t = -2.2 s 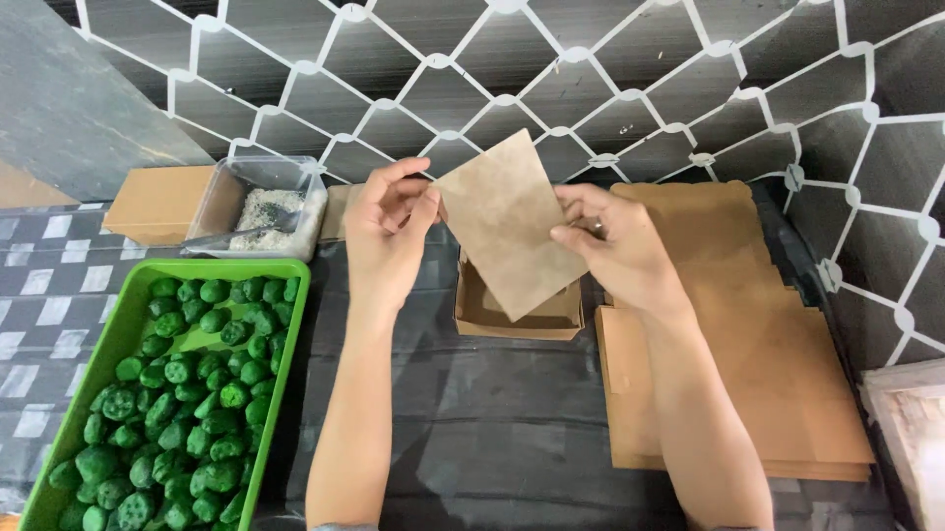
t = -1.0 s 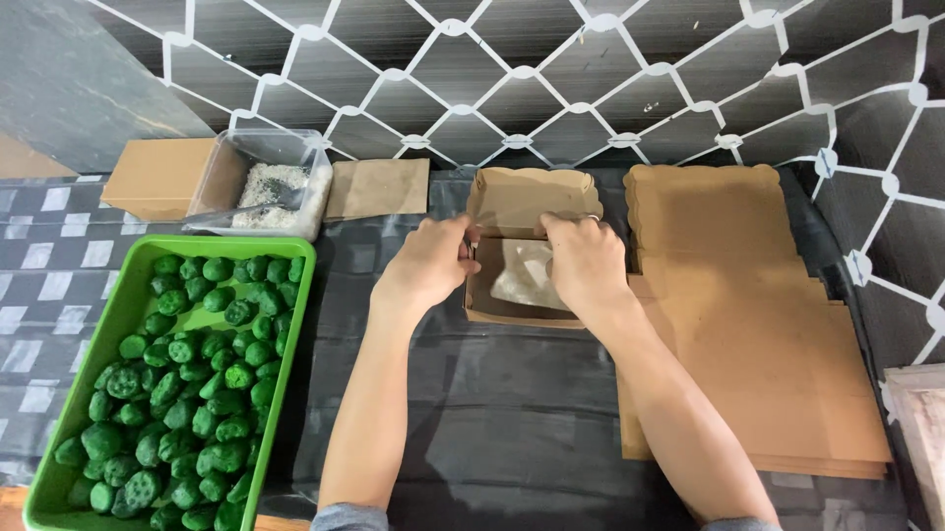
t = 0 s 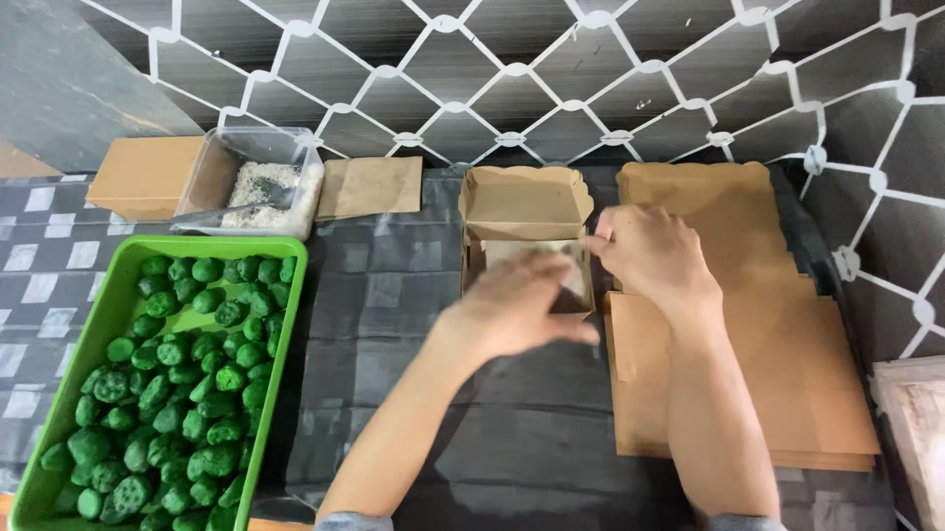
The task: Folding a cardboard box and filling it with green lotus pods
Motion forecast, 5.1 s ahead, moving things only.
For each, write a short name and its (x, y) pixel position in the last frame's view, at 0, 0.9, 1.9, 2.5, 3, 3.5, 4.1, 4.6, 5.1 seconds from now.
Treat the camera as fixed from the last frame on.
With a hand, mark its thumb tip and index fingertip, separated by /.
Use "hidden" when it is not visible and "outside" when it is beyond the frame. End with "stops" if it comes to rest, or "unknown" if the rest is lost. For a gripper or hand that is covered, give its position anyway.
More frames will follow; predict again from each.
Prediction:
brown paper liner sheet: (524, 258) (537, 275) (537, 275) (539, 268) (554, 285) (508, 297) stops
green lotus pod: hidden hidden hidden hidden hidden hidden hidden (467, 244) (506, 274)
left hand: (605, 328)/(570, 274) (495, 225)/(495, 201) (491, 224)/(484, 202) (624, 358)/(578, 303) (599, 315)/(566, 258) (262, 258)/(243, 246) (239, 261)/(246, 264) (458, 240)/(466, 205) (481, 268)/(459, 227)
right hand: (602, 243)/(602, 250) (575, 263)/(580, 273) (568, 224)/(565, 208) (600, 259)/(613, 282) (590, 257)/(608, 289) (612, 252)/(610, 228) (612, 258)/(612, 225) (478, 260)/(462, 191) (507, 283)/(507, 271)

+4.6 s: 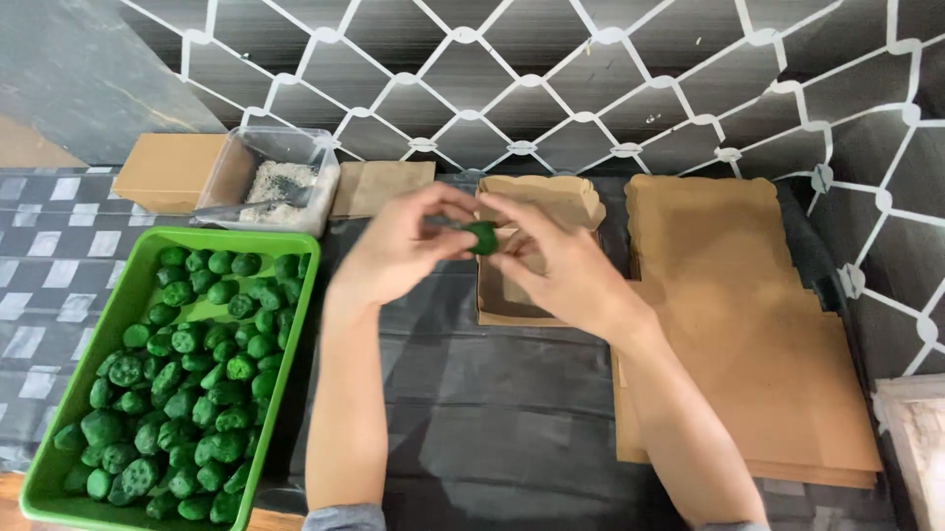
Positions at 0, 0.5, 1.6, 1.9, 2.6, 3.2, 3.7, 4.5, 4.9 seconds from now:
green lotus pod: (481, 237) (516, 271) (494, 261) stops
green lotus pod: hidden hidden hidden hidden hidden hidden hidden (270, 276) (386, 235)
left hand: (471, 237)/(479, 203) (491, 266)/(471, 226) (490, 299)/(471, 268) (432, 250)/(423, 250) (283, 269)/(276, 257) (422, 269)/(422, 219) (296, 247)/(282, 236) (261, 297)/(266, 272) (389, 252)/(392, 197)
right hand: (490, 256)/(477, 187) (516, 282)/(517, 270) (519, 277)/(522, 274) (523, 273)/(521, 269) (566, 241)/(560, 210) (530, 265)/(507, 223) (522, 270)/(499, 231) (541, 264)/(517, 225) (521, 279)/(491, 234)

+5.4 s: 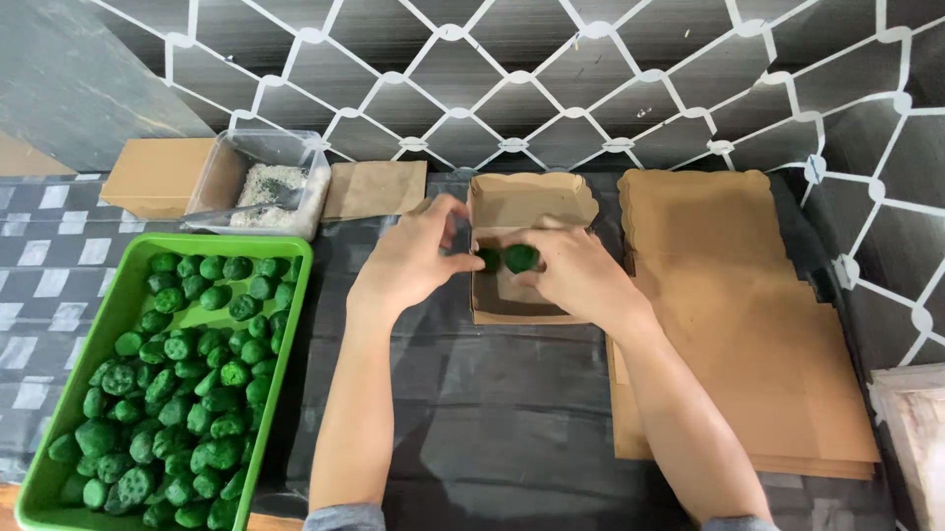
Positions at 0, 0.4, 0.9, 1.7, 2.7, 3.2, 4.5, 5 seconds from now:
left hand: (476, 270)/(461, 221) (470, 294)/(464, 248) (466, 287)/(464, 250) (248, 324)/(232, 312) (273, 333)/(271, 312) (258, 360)/(244, 333) (238, 417)/(258, 388) (393, 326)/(416, 279)
right hand: (518, 275)/(501, 235) (523, 279)/(530, 272) (524, 275)/(528, 262) (676, 216)/(671, 176) (653, 244)/(645, 193) (653, 253)/(647, 200) (639, 267)/(631, 210) (595, 276)/(583, 215)

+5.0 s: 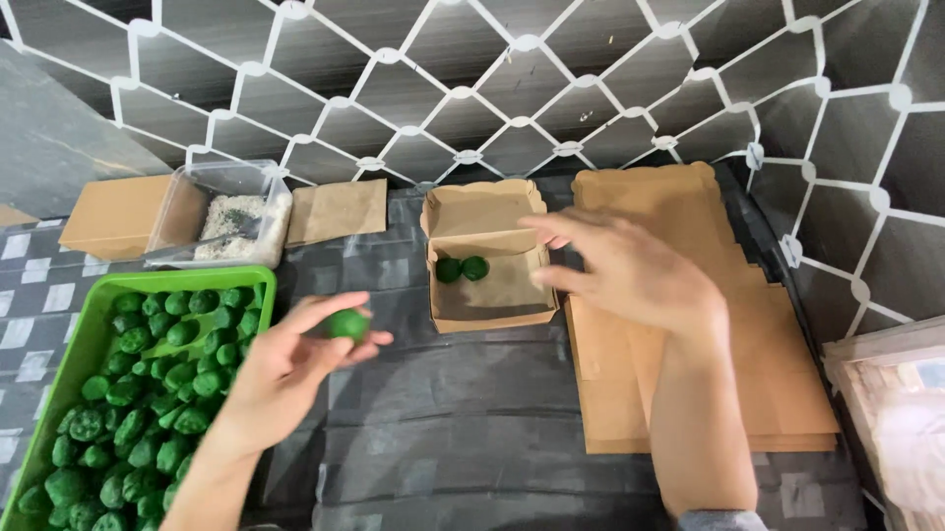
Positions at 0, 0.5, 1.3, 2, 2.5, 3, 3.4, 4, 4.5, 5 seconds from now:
green lotus pod: (347, 326) (451, 300) (499, 261) stops
green lotus pod: hidden hidden hidden (217, 381) (308, 298) (475, 278) (518, 242) (518, 254) (518, 264) (518, 264)
left hand: (348, 344)/(367, 296) (443, 310)/(427, 289) (243, 376)/(216, 346) (228, 384)/(232, 358) (310, 324)/(320, 306) (485, 291)/(465, 265) (505, 342)/(486, 300) (491, 346)/(473, 311) (527, 322)/(484, 272) (529, 336)/(484, 275)
right hand: (539, 277)/(525, 219) (468, 331)/(426, 292) (518, 271)/(516, 268) (510, 240)/(506, 244) (545, 223)/(534, 211) (474, 293)/(469, 267) (517, 264)/(504, 235) (534, 270)/(524, 261) (523, 243)/(513, 243) (544, 250)/(551, 249)

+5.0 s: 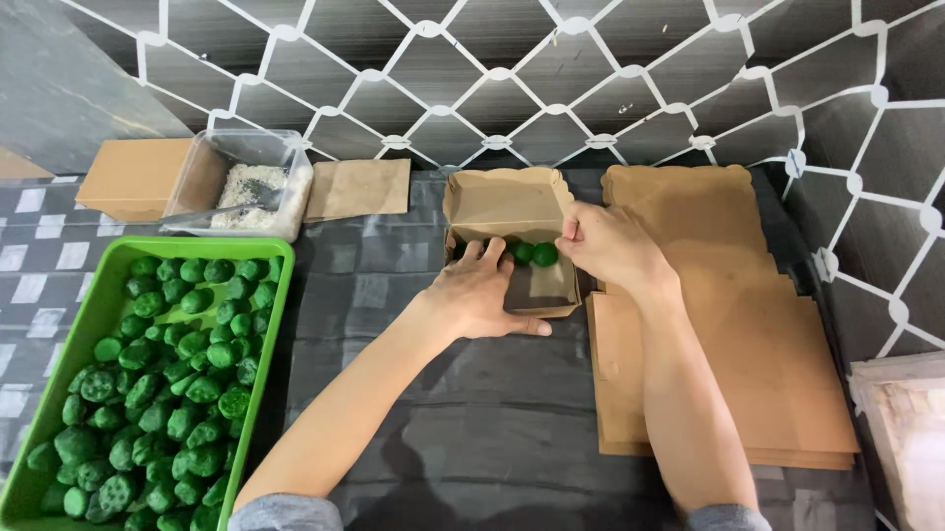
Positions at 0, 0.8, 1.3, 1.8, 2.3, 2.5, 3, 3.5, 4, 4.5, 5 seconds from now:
green lotus pod: hidden hidden hidden hidden hidden hidden (237, 314) (344, 264) (483, 246) (472, 275) (470, 275)
left hand: (546, 329)/(501, 264) (483, 286)/(479, 289) (493, 292)/(480, 291) (281, 242)/(281, 229) (239, 323)/(214, 295) (241, 326)/(215, 306) (238, 336)/(250, 290) (359, 301)/(341, 253) (489, 279)/(475, 203) (451, 275)/(442, 252) (450, 271)/(443, 258)
right hand: (566, 243)/(573, 242) (537, 266)/(536, 262) (552, 273)/(545, 280) (554, 233)/(562, 224) (557, 232)/(559, 230) (563, 237)/(558, 222) (566, 234)/(558, 213) (546, 233)/(538, 208) (498, 261)/(468, 233) (468, 289)/(473, 268) (485, 287)/(489, 293)

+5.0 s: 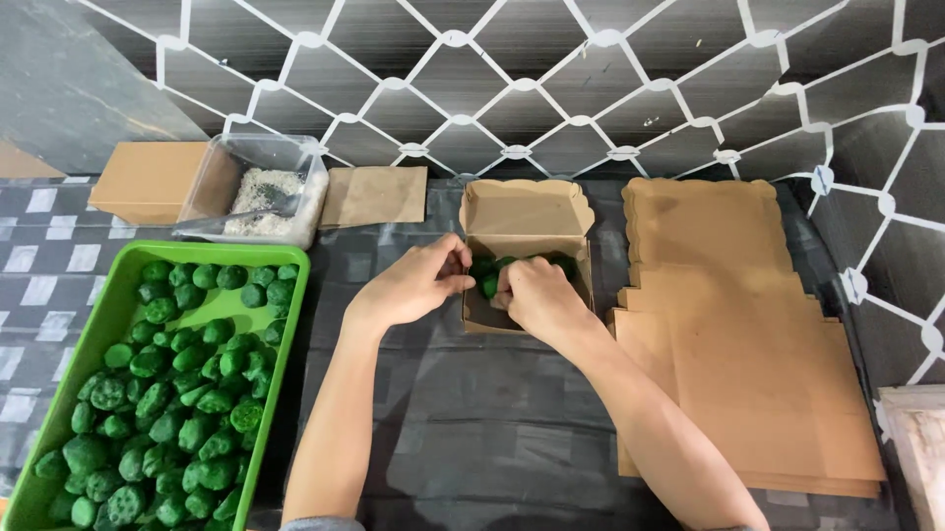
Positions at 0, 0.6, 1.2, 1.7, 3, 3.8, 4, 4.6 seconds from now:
green lotus pod: hidden hidden hidden hidden (243, 323) (485, 275) (510, 263) (507, 293)
left hand: (471, 282)/(464, 268) (459, 275)/(455, 264) (269, 308)/(230, 275) (254, 366)/(240, 332) (261, 333)/(241, 307) (464, 258)/(488, 287) (470, 264)/(481, 259) (473, 297)/(482, 264)
right hand: (505, 298)/(509, 304) (499, 294)/(500, 293) (556, 228)/(546, 211) (611, 213)/(600, 194) (599, 220)/(590, 203) (496, 289)/(474, 252) (512, 277)/(481, 243) (509, 308)/(502, 282)

